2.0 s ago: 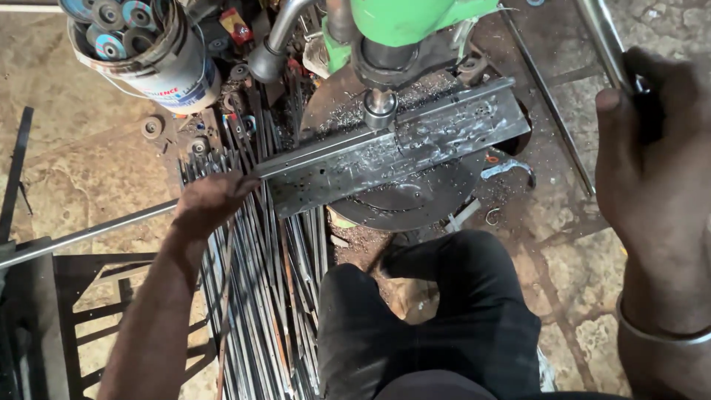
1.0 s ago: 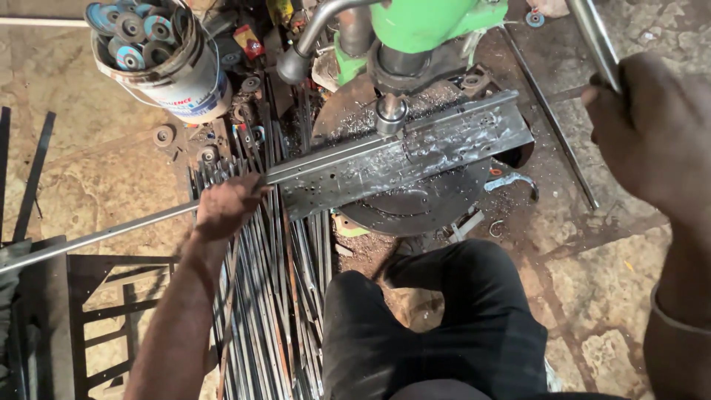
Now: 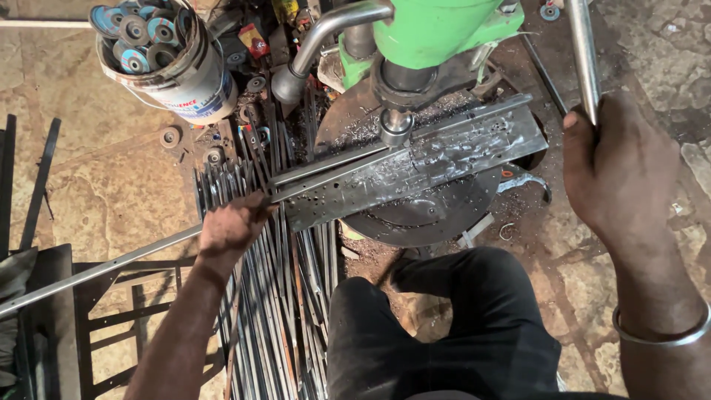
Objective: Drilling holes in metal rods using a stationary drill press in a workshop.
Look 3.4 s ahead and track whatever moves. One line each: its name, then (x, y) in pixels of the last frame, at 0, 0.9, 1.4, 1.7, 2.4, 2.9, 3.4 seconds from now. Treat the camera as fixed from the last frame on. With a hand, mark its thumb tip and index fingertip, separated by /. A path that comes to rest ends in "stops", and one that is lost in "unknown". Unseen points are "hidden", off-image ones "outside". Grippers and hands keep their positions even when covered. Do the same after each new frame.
silver metal rod: (191, 232) (187, 217) (188, 216) (186, 219) (193, 213) (185, 223) (184, 233)
chrome drill press feed lever with black grip: (587, 72) (565, 83) (540, 74) (511, 34) hidden hidden (533, 75)
left hand: (273, 211)/(252, 220) (270, 205)/(240, 218) (269, 196)/(241, 219) (261, 201)/(242, 211) (273, 197)/(243, 222) (272, 204)/(251, 204) (273, 211)/(252, 211)
right hand: (573, 115)/(598, 132) (539, 114)/(566, 131) (517, 91)/(537, 104) (496, 29)/(494, 37) (490, 14)/(487, 14) (481, 21)/(486, 15) (503, 113)/(518, 114)

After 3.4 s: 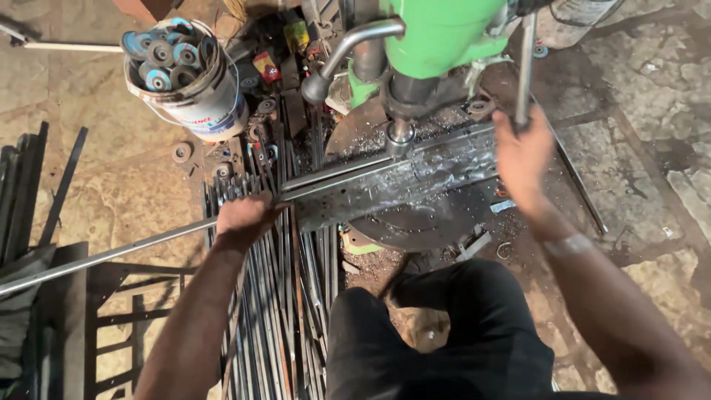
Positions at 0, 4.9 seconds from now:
left hand: (285, 207)/(265, 208) outside

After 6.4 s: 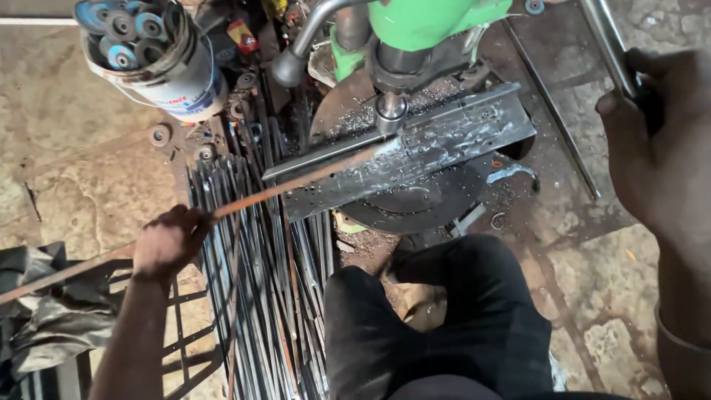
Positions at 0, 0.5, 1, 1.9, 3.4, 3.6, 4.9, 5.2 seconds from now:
rusty metal rod: (189, 223) (215, 239) (207, 207) (203, 213) (180, 226) (179, 229) (177, 227) (176, 222)
chrome drill press feed lever with black grip: (617, 61) (628, 70) (627, 76) (600, 71) (515, 46) (490, 21) hidden (518, 27)
left hand: (215, 224)/(203, 224) (253, 234)/(247, 231) (253, 204)/(231, 190) (254, 212)/(242, 189) (186, 231)/(163, 235) (186, 237)/(161, 240) (158, 236)/(142, 244) (158, 234)/(142, 240)
right hand: (616, 101)/(641, 65) (622, 107)/(642, 79) (619, 108)/(639, 76) (577, 102)/(608, 85) (499, 61)/(514, 57) (466, 25)/(473, 25) outside (485, 60)/(501, 60)

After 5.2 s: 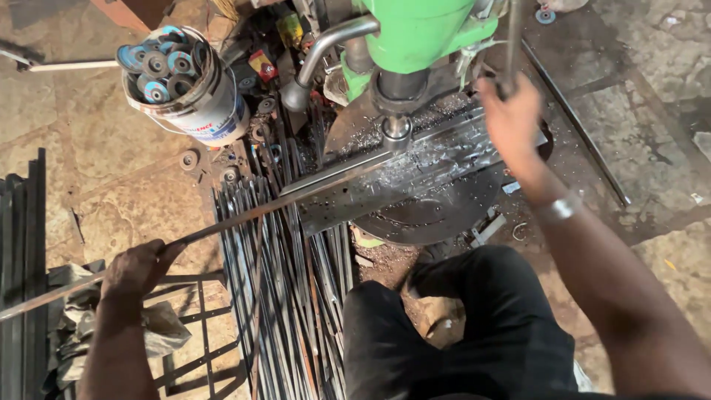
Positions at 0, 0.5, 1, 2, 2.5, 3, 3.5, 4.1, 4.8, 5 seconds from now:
rusty metal rod: (198, 236) (210, 225) (231, 217) (272, 193) (276, 191) (269, 189) (258, 202) (265, 195) stops
chrome drill press feed lever with black grip: (513, 47) (612, 65) (592, 59) (566, 62) (569, 65) (566, 61) (575, 71) (551, 73) (497, 35) (491, 26)
left hand: (181, 246)/(167, 252) (188, 241)/(172, 253) (265, 208)/(255, 207) (280, 193)/(265, 192) (279, 188)/(267, 187) (283, 186)/(267, 187) (290, 189)/(273, 192) stops
right hand: (483, 78)/(499, 77) (607, 95)/(625, 60) (591, 82)/(598, 55) (553, 92)/(580, 49) (559, 96)/(584, 55) (570, 90)/(593, 35) (562, 100)/(590, 81) (547, 107)/(552, 97) (479, 52)/(487, 49) (474, 18)/(479, 18)

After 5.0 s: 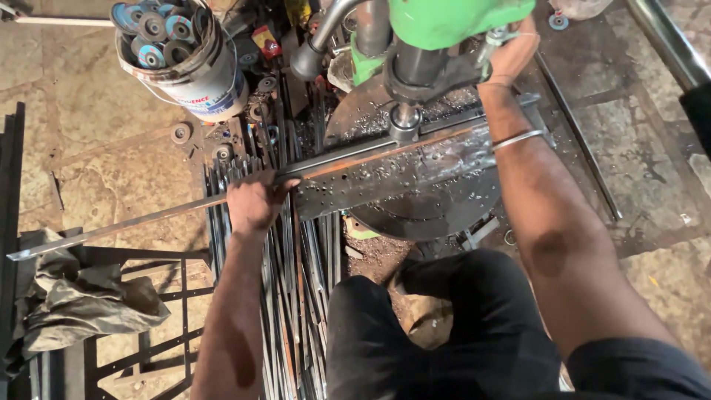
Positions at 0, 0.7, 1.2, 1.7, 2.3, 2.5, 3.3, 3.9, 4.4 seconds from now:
rusty metal rod: (264, 187) (270, 189) (270, 191) (256, 189) (311, 174) (319, 178) (326, 170) (331, 166) (332, 166)
chrome drill press feed lever with black grip: (517, 24) (511, 18) (513, 30) (619, 67) (612, 58) (603, 59) (603, 63) (598, 65) (640, 53)
left hand: (295, 180)/(273, 183) (295, 183)/(281, 187) (293, 186)/(274, 184) (235, 198)/(215, 204) (293, 185)/(267, 170) (289, 191)/(266, 195) (302, 185)/(266, 166) (302, 178)/(272, 168) (304, 177)/(268, 167)
right hand: (499, 14)/(504, 14) (487, 1)/(498, 6) (487, 57)/(498, 51) (621, 106)/(645, 77) (608, 89)/(640, 44) (608, 97)/(634, 52) (604, 100)/(633, 59) (593, 93)/(623, 57) (554, 128)/(559, 106)

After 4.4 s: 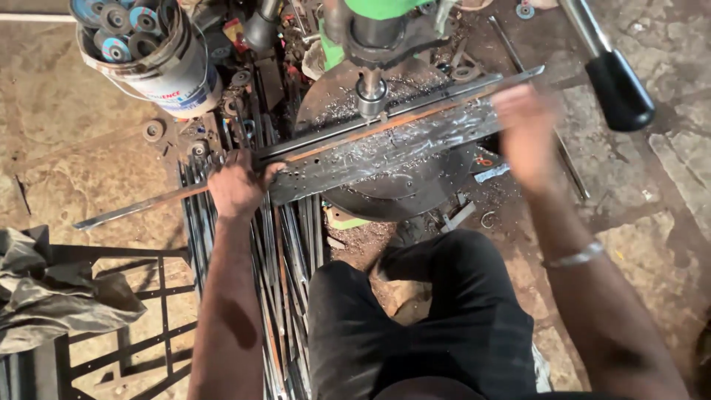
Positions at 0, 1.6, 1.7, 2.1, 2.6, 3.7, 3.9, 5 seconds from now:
chrome drill press feed lever with black grip: (589, 33) hidden hidden (585, 50) (632, 31) (641, 26) (576, 45) hidden
left hand: (283, 164)/(247, 155) (292, 168)/(258, 158) stops

